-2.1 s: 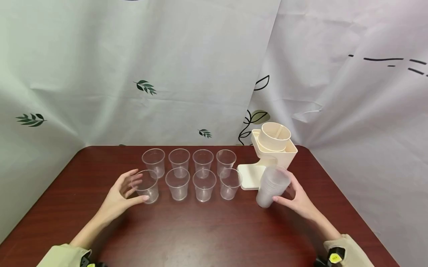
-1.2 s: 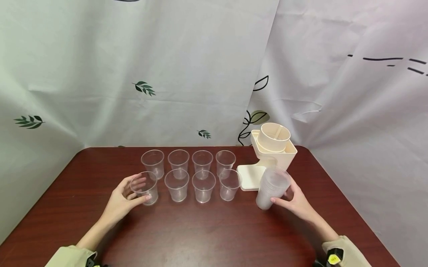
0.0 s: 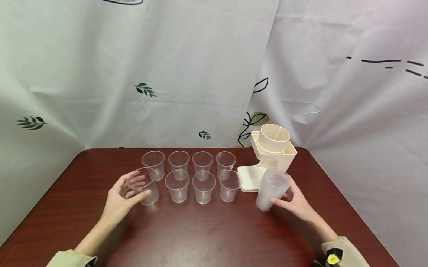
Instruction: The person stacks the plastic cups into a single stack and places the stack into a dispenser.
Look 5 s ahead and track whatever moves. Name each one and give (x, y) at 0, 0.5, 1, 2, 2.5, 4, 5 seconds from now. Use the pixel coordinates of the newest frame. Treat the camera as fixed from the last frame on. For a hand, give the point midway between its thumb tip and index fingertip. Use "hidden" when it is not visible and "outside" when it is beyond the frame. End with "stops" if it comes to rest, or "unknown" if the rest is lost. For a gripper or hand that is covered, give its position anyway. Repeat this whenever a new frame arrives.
clear plastic cup: (145, 185) (147, 184) (152, 181) (177, 175) (193, 172) (233, 162) (258, 158)
left hand: (137, 184) (141, 181) (146, 176) (173, 169) (189, 167) (230, 157) (256, 150)

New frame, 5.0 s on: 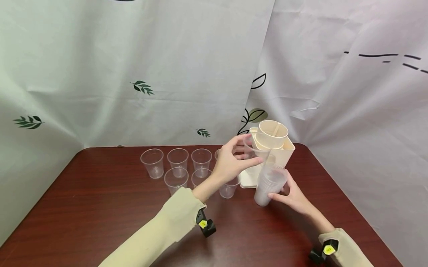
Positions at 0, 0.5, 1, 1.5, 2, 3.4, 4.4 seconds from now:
clear plastic cup: (256, 154) (266, 154) (273, 156) (276, 162) (276, 167) (274, 177) (273, 181)
left hand: (254, 147) (266, 149) (271, 148) (274, 154) (275, 159) (273, 170) (274, 171)

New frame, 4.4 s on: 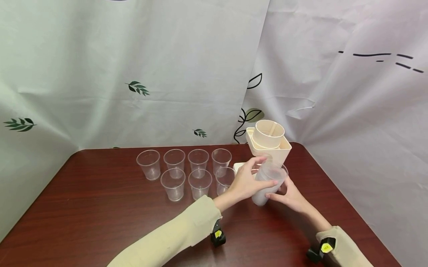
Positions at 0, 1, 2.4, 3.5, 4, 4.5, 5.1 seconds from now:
left hand: (271, 171) (268, 172) (251, 171) (214, 158) (193, 155) (171, 156) (151, 164)

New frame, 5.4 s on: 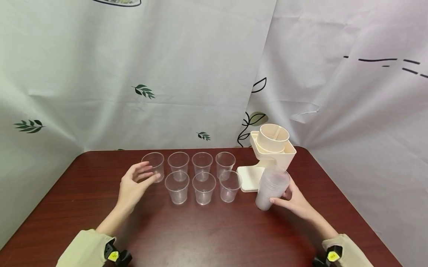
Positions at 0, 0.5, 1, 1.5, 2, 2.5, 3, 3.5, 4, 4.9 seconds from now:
clear plastic cup: (154, 167) (154, 167) (154, 167) (155, 166) (155, 167) (153, 167) (151, 164) (149, 160) (155, 157) (173, 151)
left hand: (149, 170) (139, 171) (141, 167) (146, 164) (148, 166) (145, 166) (143, 161) (142, 156) (149, 154) (165, 148)

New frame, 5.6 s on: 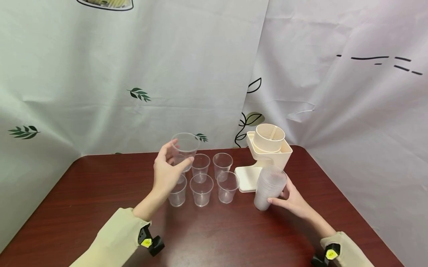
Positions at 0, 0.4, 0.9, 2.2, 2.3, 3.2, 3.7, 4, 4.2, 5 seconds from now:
clear plastic cup: (185, 152) (197, 152) (207, 153) (235, 157) (236, 158) (253, 158) (264, 158) (268, 158) (270, 160) (274, 167)
left hand: (181, 149) (192, 149) (204, 150) (231, 155) (233, 155) (250, 155) (260, 152) (265, 153) (267, 155) (271, 161)

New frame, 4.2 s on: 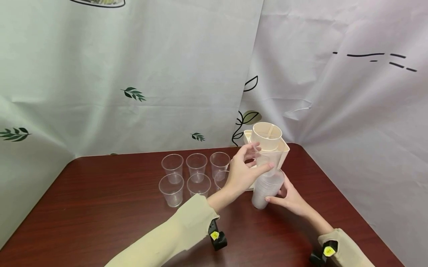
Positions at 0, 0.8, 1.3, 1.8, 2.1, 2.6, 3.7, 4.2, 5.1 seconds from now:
clear plastic cup: (267, 159) (272, 165) (271, 171) (271, 176) (271, 178) (270, 180) stops
left hand: (265, 154) (268, 160) (269, 166) (269, 171) (270, 173) (270, 172) (265, 171) (251, 167) (217, 160)

